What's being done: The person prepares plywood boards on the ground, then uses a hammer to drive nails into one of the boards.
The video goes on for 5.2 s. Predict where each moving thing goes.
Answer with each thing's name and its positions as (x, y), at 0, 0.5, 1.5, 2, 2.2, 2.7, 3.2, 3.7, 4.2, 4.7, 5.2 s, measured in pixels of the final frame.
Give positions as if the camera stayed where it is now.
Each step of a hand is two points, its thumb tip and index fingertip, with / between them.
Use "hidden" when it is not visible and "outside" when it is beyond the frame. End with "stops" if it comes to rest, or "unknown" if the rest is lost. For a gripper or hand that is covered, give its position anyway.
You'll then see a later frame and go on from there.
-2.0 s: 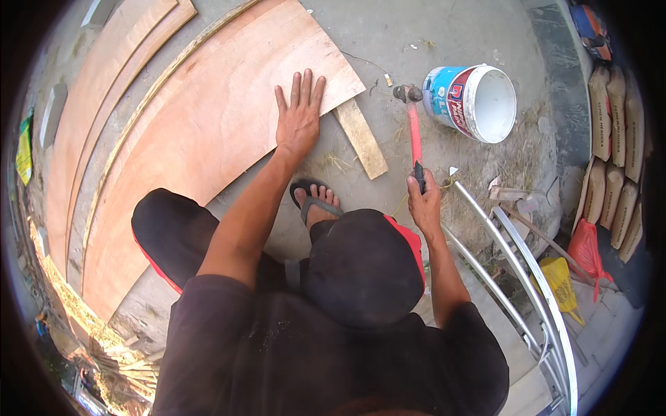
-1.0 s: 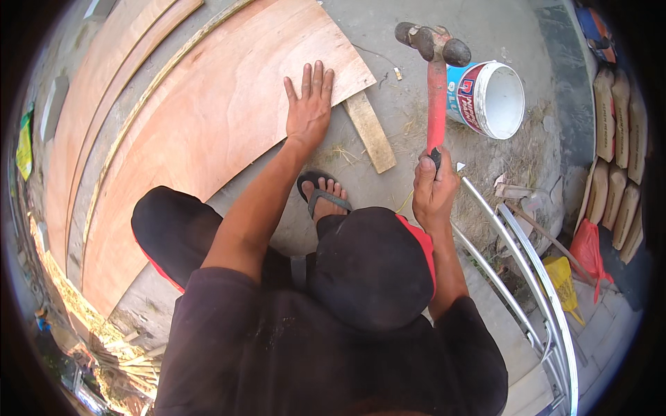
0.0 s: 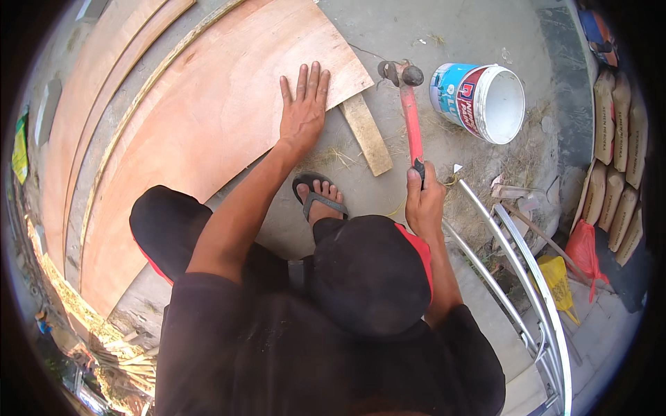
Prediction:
red-handled ball-peen hammer: (411, 120) (407, 98) (430, 108) (398, 116) (430, 144) (405, 161) (413, 118) (409, 150) (395, 178) stops
white and blue paint bucket: (478, 102) (478, 102) (478, 102) (478, 102) (478, 102) (478, 102) (478, 102) (478, 102) (479, 95) (419, 216) (368, 285)
wide plywood board with wooden edge strip: (205, 123) (205, 123) (205, 123) (205, 123) (205, 123) (205, 123) (205, 123) (205, 123) (205, 123) (162, 172) (144, 189)
left hand: (315, 100)/(324, 71) (318, 101)/(326, 72) (317, 98)/(324, 69) (318, 97)/(327, 68) (310, 99)/(322, 67) (280, 128)/(284, 86) (270, 128)/(275, 91) (274, 129)/(277, 93) (265, 136)/(247, 117) (204, 193)/(224, 181) (184, 201)/(211, 188)
right hand: (411, 171)/(413, 169) (400, 160)/(403, 160) (396, 163)/(400, 159) (401, 157)/(406, 155) (418, 177)/(424, 176) (394, 168)/(410, 160) (415, 107)/(405, 106) (410, 158)/(414, 149) (504, 119)/(494, 121) (453, 240)/(448, 235) (421, 264)/(441, 266)

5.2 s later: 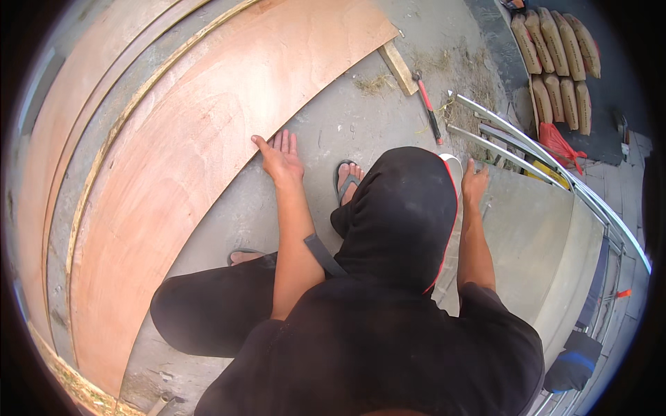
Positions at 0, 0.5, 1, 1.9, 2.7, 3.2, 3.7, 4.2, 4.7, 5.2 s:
red-handled ball-peen hammer: (428, 104) (428, 104) (428, 104) (428, 104) (428, 104) (423, 112) (393, 128) (350, 135) (337, 125) (367, 132)
white and blue paint bucket: (452, 173) (425, 172) stops
wide plywood board with wooden edge strip: (187, 140) (210, 116) (220, 114) (201, 125) (202, 130) (207, 121) (204, 145) (205, 142) (204, 135) (213, 119)
short wooden block: (398, 68) (397, 62) (339, 102) (343, 103) (343, 103) (343, 103) (343, 103) (343, 103) (343, 103) (336, 102)
left hand: (254, 137)/(271, 138) (253, 141)/(258, 143) (244, 142)/(251, 140) (226, 159)/(230, 154) (213, 162)/(225, 155) (211, 164)/(217, 154) (215, 165)/(221, 159) (223, 159)/(229, 154) (220, 158)/(224, 154) (239, 159)/(243, 160)
right hand: (470, 158)/(480, 161) (396, 76)/(411, 69) (362, 116)/(363, 98) (361, 135)/(355, 133) (373, 57)/(371, 64) (422, 118)/(430, 115) (401, 134)/(407, 122) (351, 134)/(355, 121) (342, 132)/(347, 118) (360, 111)/(359, 104)

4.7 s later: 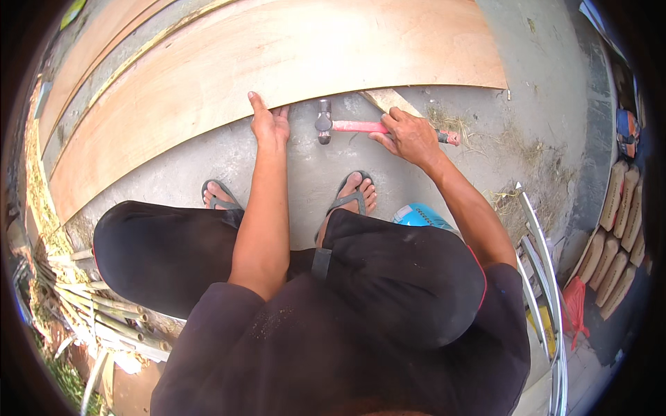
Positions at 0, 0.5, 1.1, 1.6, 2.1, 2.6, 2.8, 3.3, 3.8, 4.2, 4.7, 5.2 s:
red-handled ball-peen hammer: (375, 128) (400, 155) (400, 155) (396, 156) (412, 132) (411, 123) (396, 117) (386, 108) (390, 110) (386, 110) (400, 121) (396, 107)
wide plywood board with wooden edge strip: (250, 64) (267, 55) (260, 54) stops
short wooden block: (389, 103) (390, 106) (405, 116) stops
small metal nail: hidden hidden hidden (392, 77) (350, 78) (352, 78) (353, 78) (352, 79) (354, 81) (356, 82) hidden hidden
left hand: (250, 93)/(261, 92) (265, 104)/(274, 108) (362, 100)/(358, 96) (387, 74)/(384, 70) (348, 81)/(348, 79) (349, 81)/(349, 77) (348, 81)/(349, 77) (350, 82)/(351, 79) (349, 83)/(351, 79) (351, 85)/(352, 81) (320, 106)/(334, 64) (307, 87)/(329, 62)
right hand: (376, 139)/(390, 128) (406, 129)/(410, 122) (382, 134)/(384, 125) (408, 158)/(408, 151) (415, 156)/(416, 164) (403, 142)/(400, 146) (395, 141)/(398, 144) (386, 139)/(392, 138) (388, 140)/(393, 139) (383, 139)/(392, 138) (393, 153)/(399, 150) (396, 139)/(406, 136)

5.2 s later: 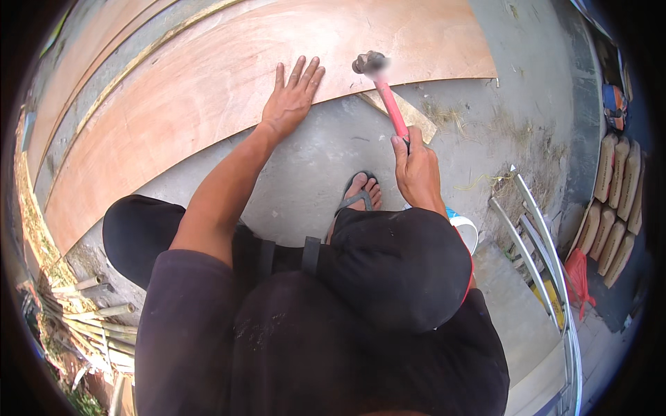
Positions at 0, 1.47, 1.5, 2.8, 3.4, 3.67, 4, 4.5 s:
red-handled ball-peen hammer: (391, 106) (473, 105) (501, 120) (371, 107) (477, 131) (461, 148) (459, 154) (459, 154)
wide plywood board with wooden edge strip: (241, 75) (241, 75) (241, 75) (241, 75) (241, 75) (241, 75) (200, 89) (197, 83)
short wooden block: (404, 113) (404, 113) (404, 113) (404, 113) (404, 113) (404, 113) (391, 105) (316, 160)
left hand: (298, 92)/(317, 65) (292, 94)/(310, 68) (293, 93)/(311, 67) (296, 92)/(311, 66) (296, 99)/(314, 64) (307, 103)/(296, 64) (172, 154)/(178, 164) (153, 151)/(162, 144)
right hand: (395, 137)/(403, 132) (420, 142)/(414, 140) (434, 145)/(423, 139) (378, 142)/(387, 145) (474, 154)/(485, 158) (447, 142)/(461, 121) (406, 127)/(416, 105) (361, 167)/(349, 137)

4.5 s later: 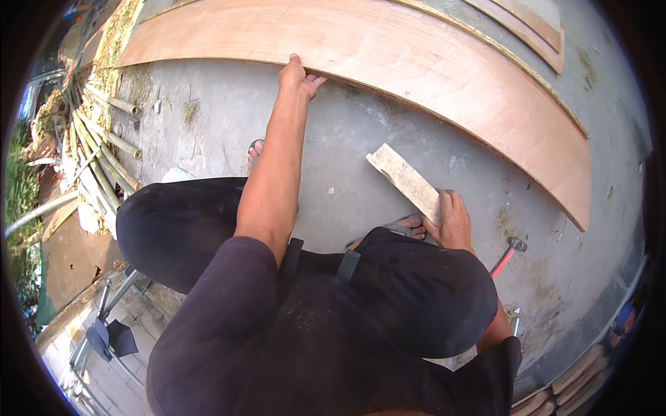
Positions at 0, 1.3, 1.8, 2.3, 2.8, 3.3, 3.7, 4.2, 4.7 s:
white and blue paint bucket: (455, 317) (455, 317) (455, 317) (426, 314) (365, 250) (369, 243) stops
wide plywood board with wooden edge strip: (375, 47) (372, 67) (354, 61) (339, 58) (360, 58) stops
short wooden block: (407, 183) (376, 149) (391, 147) stops
left hand: (296, 56)/(304, 59) (286, 78)/(299, 78) (272, 81)/(302, 89) (286, 92)/(310, 107) (270, 78)/(283, 87) (274, 69)/(289, 69) (275, 72)/(290, 74) (279, 83)/(302, 93) (354, 109)/(364, 129)
right hand: (430, 218)/(442, 189) (390, 186)/(405, 159) (395, 171)/(417, 155) (430, 309)/(436, 327) (333, 257)/(344, 250) (353, 239)/(355, 235) (380, 228)/(382, 227) (386, 224)/(388, 224) (372, 252)/(379, 254)

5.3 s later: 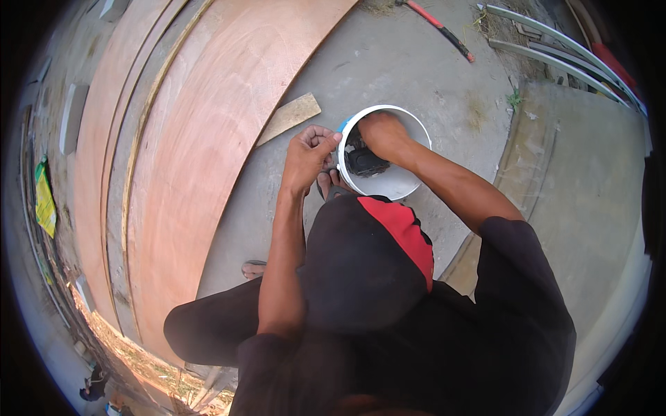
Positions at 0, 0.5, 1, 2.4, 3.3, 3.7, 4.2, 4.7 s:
red-handled ball-peen hammer: (435, 24) (435, 24) (435, 24) (435, 24) (435, 24) (435, 24) (435, 24) (425, 13)
left hand: (341, 136)/(334, 140) (333, 130)/(330, 134) (321, 115)/(324, 125) (258, 113)/(280, 120) (252, 99)/(277, 104) (260, 90)/(287, 94) (296, 82)/(318, 83) (279, 94)/(299, 100)
right hand: (369, 135)/(369, 134) (376, 134)/(377, 133) (372, 133)/(376, 129) (389, 133)/(390, 131) (393, 111)/(399, 107) (378, 97)/(385, 90) (338, 112)/(343, 98) (401, 13)/(409, 7)

